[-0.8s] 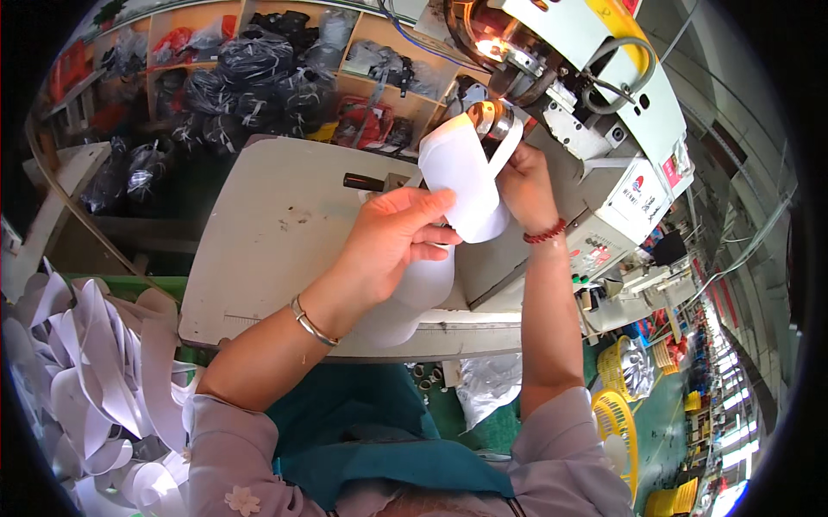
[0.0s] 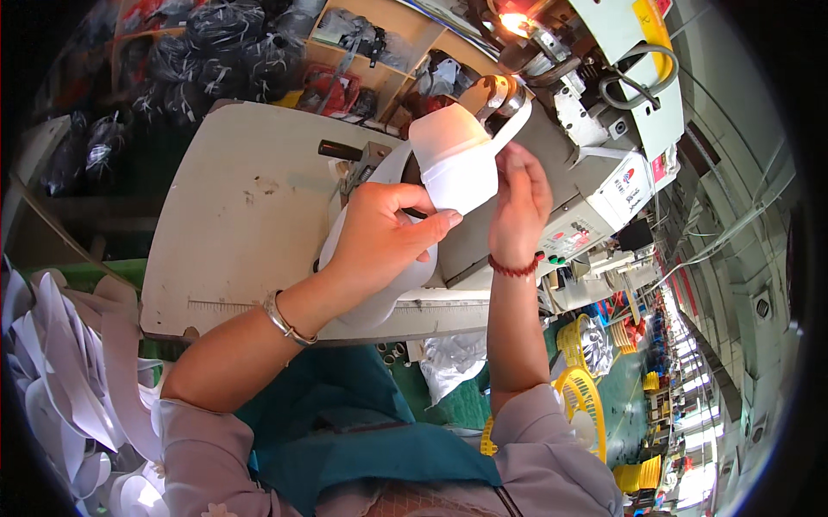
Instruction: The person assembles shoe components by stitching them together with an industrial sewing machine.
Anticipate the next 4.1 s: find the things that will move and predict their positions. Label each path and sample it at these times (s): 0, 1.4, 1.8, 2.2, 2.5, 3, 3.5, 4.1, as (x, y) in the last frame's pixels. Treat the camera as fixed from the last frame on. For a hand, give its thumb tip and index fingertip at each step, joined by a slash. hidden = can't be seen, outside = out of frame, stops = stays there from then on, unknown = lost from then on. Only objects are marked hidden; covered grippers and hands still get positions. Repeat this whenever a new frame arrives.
white curved shoe piece: (455, 162) (431, 164) (435, 211) (425, 218) (423, 221) (402, 222) (386, 232) (399, 246)
left hand: (458, 221)/(449, 225) (449, 165)/(404, 132) (434, 145)/(424, 136) (425, 108)/(420, 128) (420, 101)/(424, 123) (425, 115)/(433, 117) (401, 125)/(408, 126) (136, 367)/(111, 337)
right hand: (508, 162)/(500, 147) (436, 201)/(457, 173) (484, 176)/(473, 161) (482, 204)/(461, 184) (473, 180)/(470, 159) (450, 192)/(450, 170) (434, 205)/(436, 180) (353, 347)/(346, 340)

